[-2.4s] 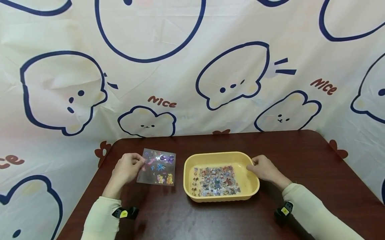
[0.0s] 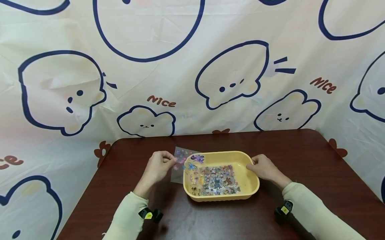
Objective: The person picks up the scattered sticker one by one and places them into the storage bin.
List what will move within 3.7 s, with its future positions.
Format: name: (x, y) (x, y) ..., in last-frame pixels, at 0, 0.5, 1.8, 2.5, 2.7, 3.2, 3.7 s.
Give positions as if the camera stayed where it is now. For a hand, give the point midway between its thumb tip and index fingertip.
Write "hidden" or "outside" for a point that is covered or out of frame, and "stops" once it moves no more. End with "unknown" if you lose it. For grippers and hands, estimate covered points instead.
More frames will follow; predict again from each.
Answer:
clear sticker sheet with colorful ponies: (188, 167) (198, 175) (207, 179) stops
left hand: (172, 160) (182, 166) (191, 172) stops

